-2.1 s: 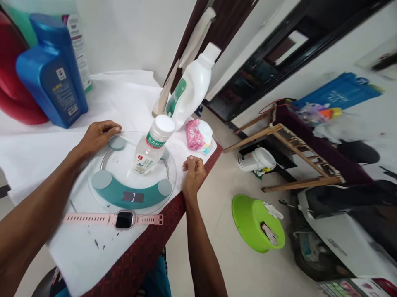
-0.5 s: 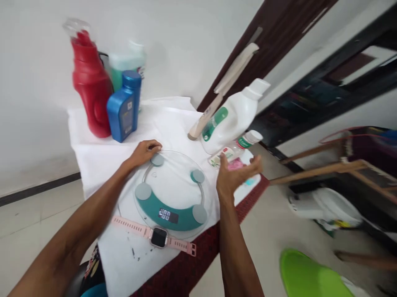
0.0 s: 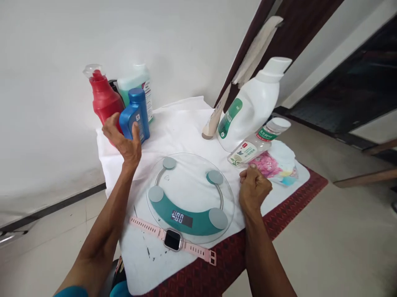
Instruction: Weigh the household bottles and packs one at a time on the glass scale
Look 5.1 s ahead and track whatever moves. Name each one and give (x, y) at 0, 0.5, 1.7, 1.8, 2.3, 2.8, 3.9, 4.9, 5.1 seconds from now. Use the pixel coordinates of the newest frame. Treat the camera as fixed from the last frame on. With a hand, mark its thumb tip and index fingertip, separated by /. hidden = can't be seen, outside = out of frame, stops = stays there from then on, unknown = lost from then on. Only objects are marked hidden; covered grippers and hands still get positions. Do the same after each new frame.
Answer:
blue motor oil bottle: (136, 117) hidden (189, 161) (190, 159) (195, 153) (195, 153) (224, 117) (231, 123) (231, 123)
right hand: (253, 161)/(240, 177) (227, 161)/(221, 172) (244, 156)/(224, 169) (245, 156)/(224, 169) (239, 156)/(224, 169) stops

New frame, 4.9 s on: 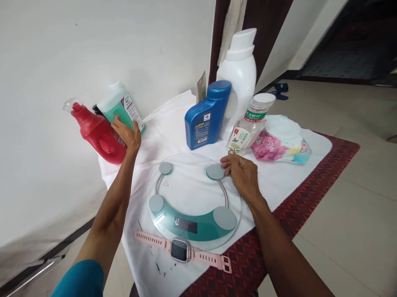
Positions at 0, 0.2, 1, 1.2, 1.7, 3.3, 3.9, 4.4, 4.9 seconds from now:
translucent bottle of green liquid: (122, 110) (122, 110) (125, 115) (122, 113) (154, 144) (170, 141) (148, 112) (171, 95) (181, 95)
left hand: (135, 118)/(122, 114) (133, 116)/(115, 111) (125, 105)/(120, 119) (115, 109)/(111, 128) (147, 163)/(127, 179) (125, 159)/(139, 168) (133, 113)/(120, 140) (159, 84)/(155, 102) (173, 100)/(160, 103)
right hand: (229, 147)/(220, 163) (229, 147)/(220, 163) (231, 145)/(220, 163) (232, 145)/(220, 162) (236, 145)/(221, 163) (231, 144)/(221, 162) (236, 144)/(223, 163) (238, 145)/(222, 163) (233, 148)/(220, 164)

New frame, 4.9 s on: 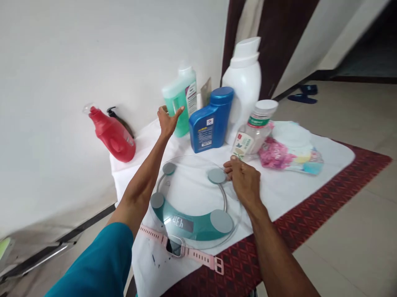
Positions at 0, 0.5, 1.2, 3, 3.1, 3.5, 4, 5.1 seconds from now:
red detergent bottle: (114, 136) (108, 137) (110, 135) (174, 149) (174, 149) (174, 149) (160, 153) (157, 110)
left hand: (179, 105)/(167, 108) (114, 134)/(101, 138) (111, 136)/(110, 143) unknown

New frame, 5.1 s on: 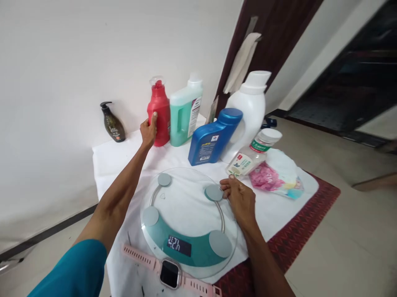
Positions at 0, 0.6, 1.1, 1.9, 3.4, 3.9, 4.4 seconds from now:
dark olive pump bottle: (113, 125) (113, 124) (110, 132) (185, 178) (186, 177) (184, 185) (112, 127)
left hand: (155, 110)/(150, 127) (122, 125)/(107, 116) (127, 131)/(99, 126) (210, 212)/(187, 173) (150, 157)/(153, 156) (198, 219)/(183, 190) (121, 135)/(108, 131)

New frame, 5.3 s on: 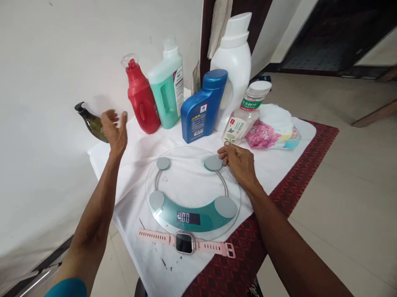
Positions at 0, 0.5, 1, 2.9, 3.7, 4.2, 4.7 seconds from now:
red detergent bottle: (142, 98) (141, 101) (120, 117) (168, 134) (121, 129) (106, 122) (107, 118)
left hand: (124, 112)/(112, 112) (141, 98)/(137, 111) (115, 123)/(105, 144) (139, 152)/(139, 165) (98, 130)/(103, 154) (97, 115)/(98, 136) (111, 114)/(104, 124)

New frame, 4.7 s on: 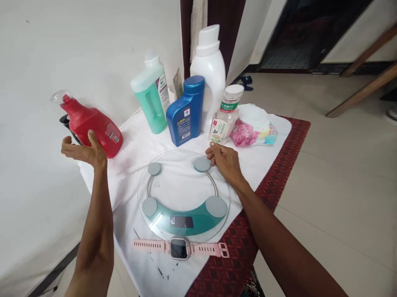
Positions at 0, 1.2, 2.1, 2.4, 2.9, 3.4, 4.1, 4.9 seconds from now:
blue motor oil bottle: (185, 113) (166, 135) (174, 166) (174, 166) (174, 166) (147, 161) (104, 142) (105, 138)
left hand: (97, 124)/(91, 135) (167, 156)/(148, 142) (108, 154)/(127, 161) (128, 162)/(128, 173) (116, 179)/(133, 165) (151, 175)/(140, 167) (109, 143)/(97, 147) (149, 87)/(147, 102)

